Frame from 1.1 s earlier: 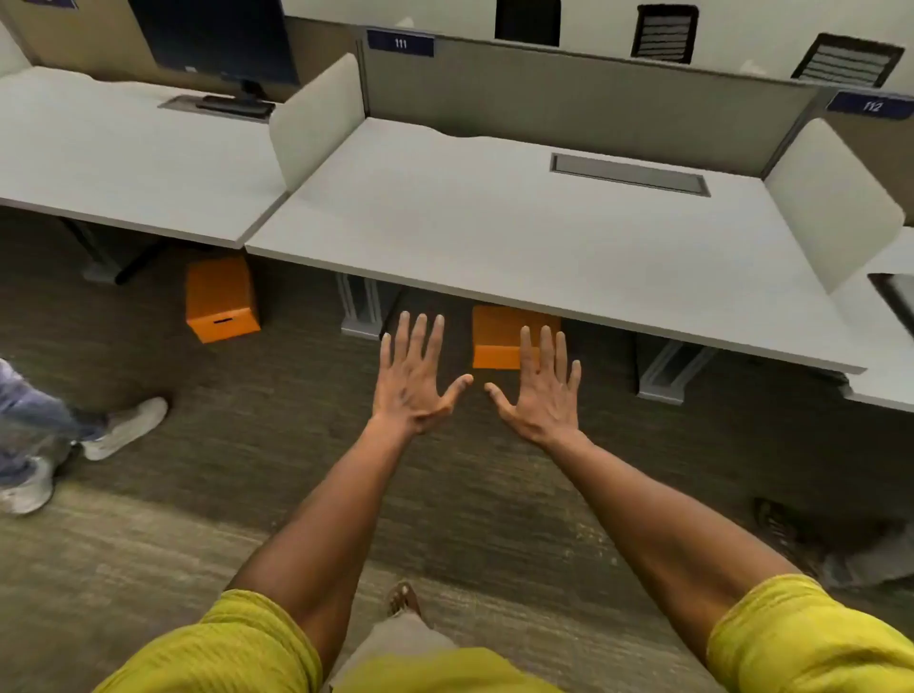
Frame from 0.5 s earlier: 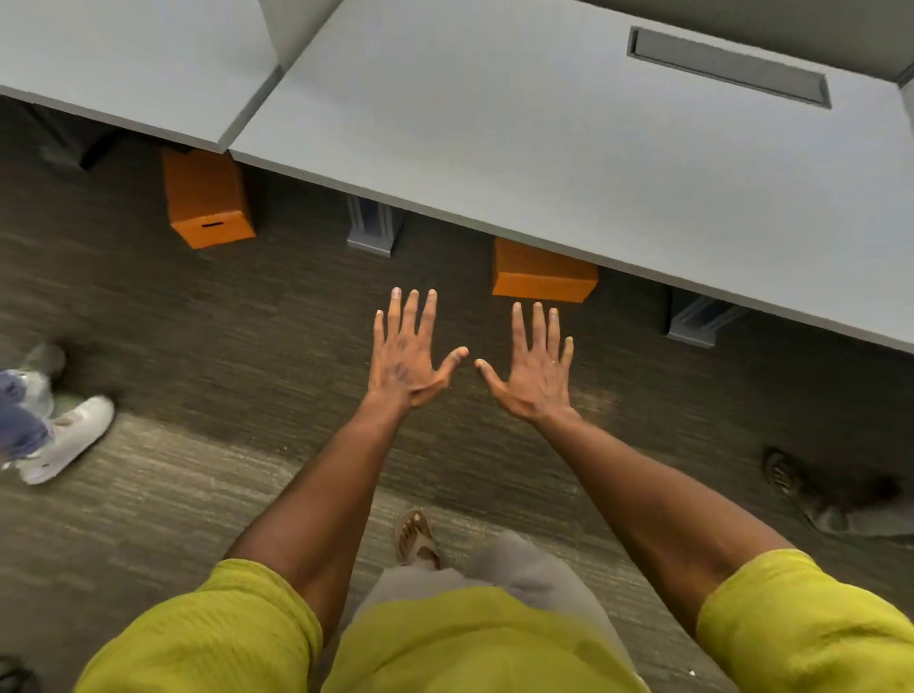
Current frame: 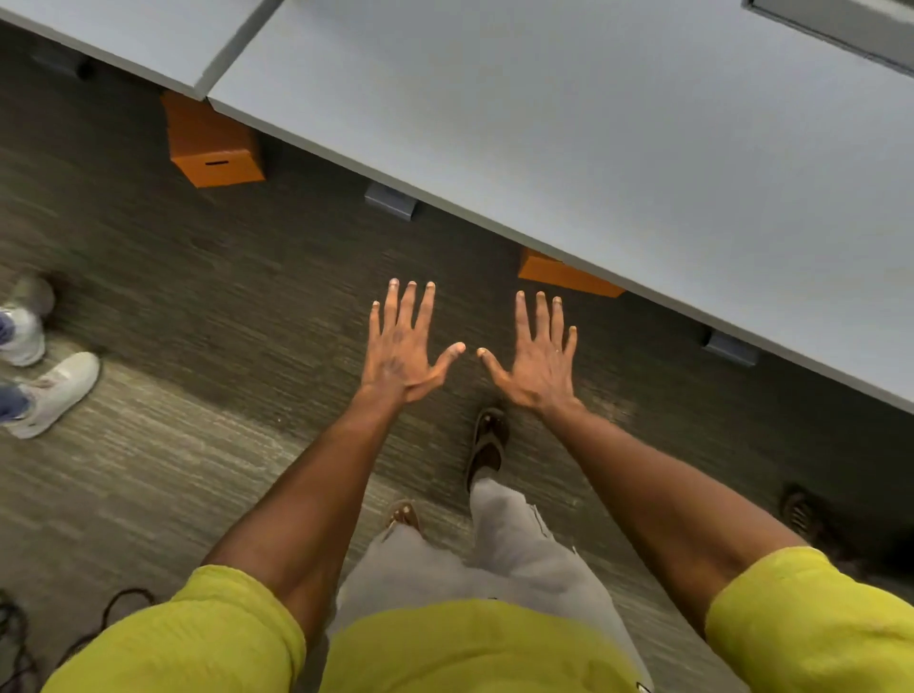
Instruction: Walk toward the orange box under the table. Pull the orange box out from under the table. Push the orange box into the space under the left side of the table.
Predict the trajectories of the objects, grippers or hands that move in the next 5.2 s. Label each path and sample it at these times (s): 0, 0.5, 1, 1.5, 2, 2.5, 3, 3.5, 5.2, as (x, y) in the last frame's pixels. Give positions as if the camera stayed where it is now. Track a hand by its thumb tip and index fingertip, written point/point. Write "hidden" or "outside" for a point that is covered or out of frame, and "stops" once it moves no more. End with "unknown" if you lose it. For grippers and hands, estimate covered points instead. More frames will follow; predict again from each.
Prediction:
orange cardboard box: (568, 272) (568, 272) (568, 272) (568, 272) (572, 257) (564, 266) (568, 266) (555, 271) (457, 260)
left hand: (461, 336)/(428, 280) (474, 313)/(455, 272) (485, 292)/(477, 259) (497, 291)/(491, 260) (500, 297)/(498, 268) (509, 291)/(511, 263) (521, 293)/(538, 272) (524, 297)/(538, 281) (424, 268)/(405, 264)
right hand: (482, 346)/(522, 295) (474, 319)/(504, 285) (494, 288)/(513, 257) (514, 288)/(536, 263) (515, 274)/(525, 253) (530, 312)/(537, 295) (537, 294)/(546, 277) (552, 306)/(570, 294) (467, 277)/(484, 269)

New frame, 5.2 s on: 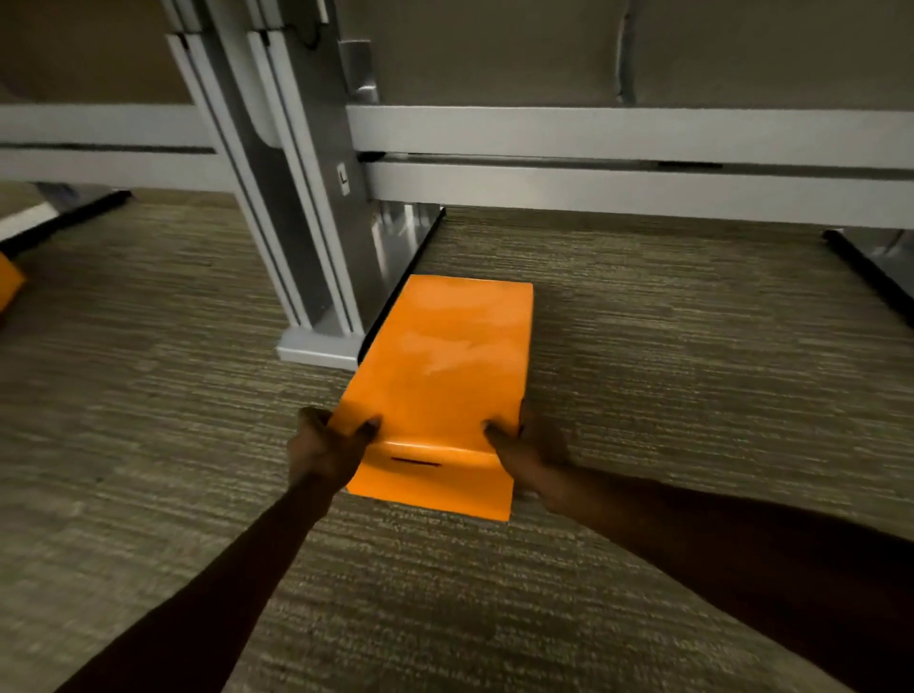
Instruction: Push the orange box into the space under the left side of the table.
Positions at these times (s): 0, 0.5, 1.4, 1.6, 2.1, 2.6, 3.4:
orange cardboard box: (447, 383) (404, 396) (385, 387) (385, 383) (398, 362) (401, 358) (401, 352)
left hand: (375, 422)/(332, 425) (347, 446)/(302, 448) (346, 462)/(340, 407) (346, 446)/(342, 395) (354, 420)/(356, 375) (354, 415)/(338, 368) (332, 412)/(349, 365)

